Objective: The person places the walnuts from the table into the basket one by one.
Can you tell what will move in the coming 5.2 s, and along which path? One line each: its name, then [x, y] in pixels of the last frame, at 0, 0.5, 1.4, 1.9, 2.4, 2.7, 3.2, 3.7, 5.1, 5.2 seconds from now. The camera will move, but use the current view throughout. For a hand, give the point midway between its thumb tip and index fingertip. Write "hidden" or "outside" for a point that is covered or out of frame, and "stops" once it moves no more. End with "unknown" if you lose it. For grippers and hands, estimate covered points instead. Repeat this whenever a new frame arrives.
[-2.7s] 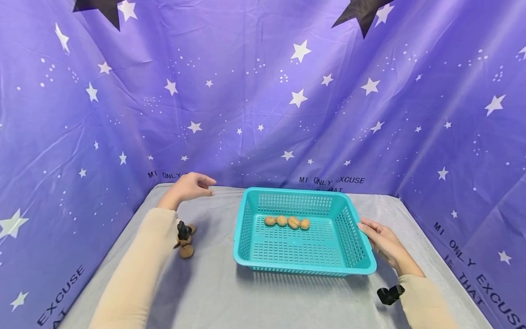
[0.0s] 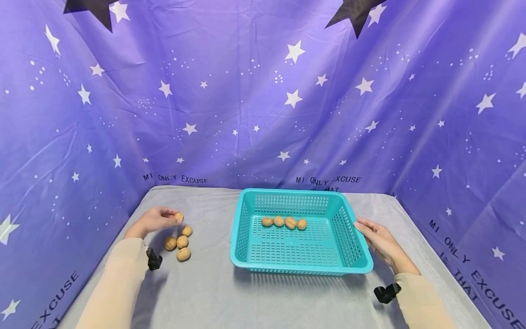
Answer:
walnut: [178, 218] [191, 202] [242, 198] [283, 204] [299, 214] [300, 221] [300, 234] [301, 235] [306, 238] [306, 238]
left hand: [181, 219] [194, 202] [247, 200] [288, 206] [304, 216] [305, 222] [305, 234] [307, 236] [294, 209] [289, 207]

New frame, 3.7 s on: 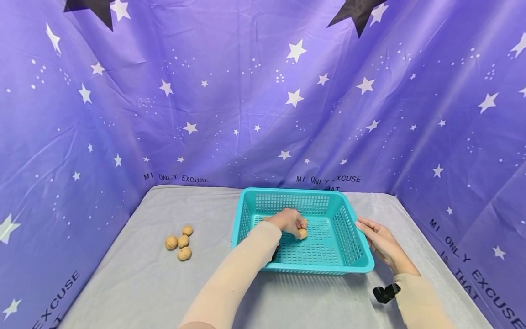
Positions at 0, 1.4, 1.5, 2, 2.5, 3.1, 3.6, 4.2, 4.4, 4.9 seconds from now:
walnut: [184, 253] [184, 253] [184, 253] [184, 253] [184, 253] [184, 253] [186, 254] [187, 246] [188, 236] [203, 215]
left hand: [308, 235] [296, 208] [291, 206] [258, 199] [230, 208] [200, 234] [189, 255] [191, 247] [193, 236] [206, 216]

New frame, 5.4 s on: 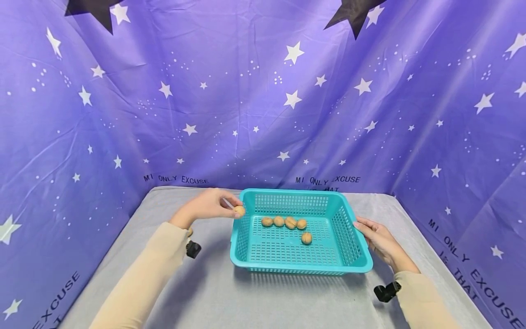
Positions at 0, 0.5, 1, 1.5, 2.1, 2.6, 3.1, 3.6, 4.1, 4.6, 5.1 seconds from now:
walnut: [238, 211] [276, 214] [291, 216] [294, 231] [296, 238] stops
left hand: [245, 213] [283, 216] [300, 218] [302, 233] [304, 240] [301, 231] [295, 217] [268, 202] [233, 202] [205, 221] [188, 237]

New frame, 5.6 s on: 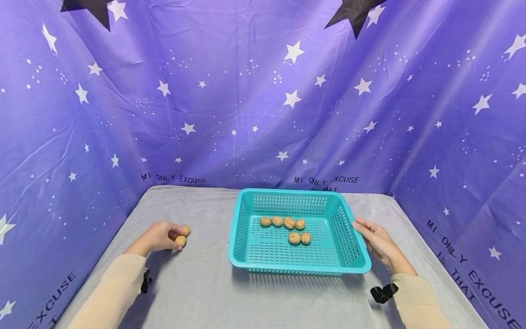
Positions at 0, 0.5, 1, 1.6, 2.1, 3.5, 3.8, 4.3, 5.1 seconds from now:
walnut: [180, 240] [181, 237] [186, 221] [204, 205] [249, 203] [282, 232] [282, 236] stops
left hand: [184, 244] [186, 240] [190, 224] [209, 205] [254, 205] [289, 234] [289, 238] [289, 237] [289, 219]

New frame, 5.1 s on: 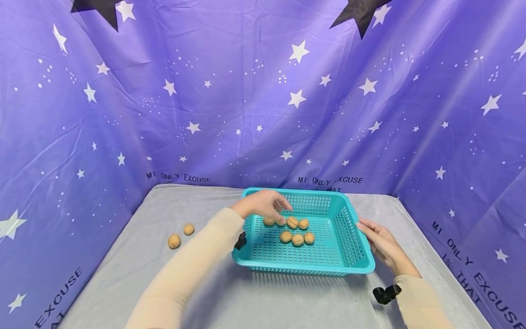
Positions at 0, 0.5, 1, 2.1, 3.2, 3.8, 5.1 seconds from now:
walnut: [189, 229] [189, 229] [189, 229] [189, 229] hidden [205, 201] [275, 212]
left hand: [292, 218] [268, 204] [228, 198] [193, 230] unknown

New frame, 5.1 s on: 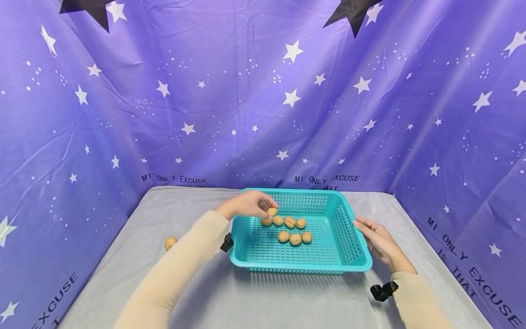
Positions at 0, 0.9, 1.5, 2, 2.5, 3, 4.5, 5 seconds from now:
walnut: [272, 212] [277, 224] [276, 231] stops
left hand: [278, 214] [284, 226] [282, 231] [284, 218] [280, 209] [258, 200] [176, 234] [173, 245]

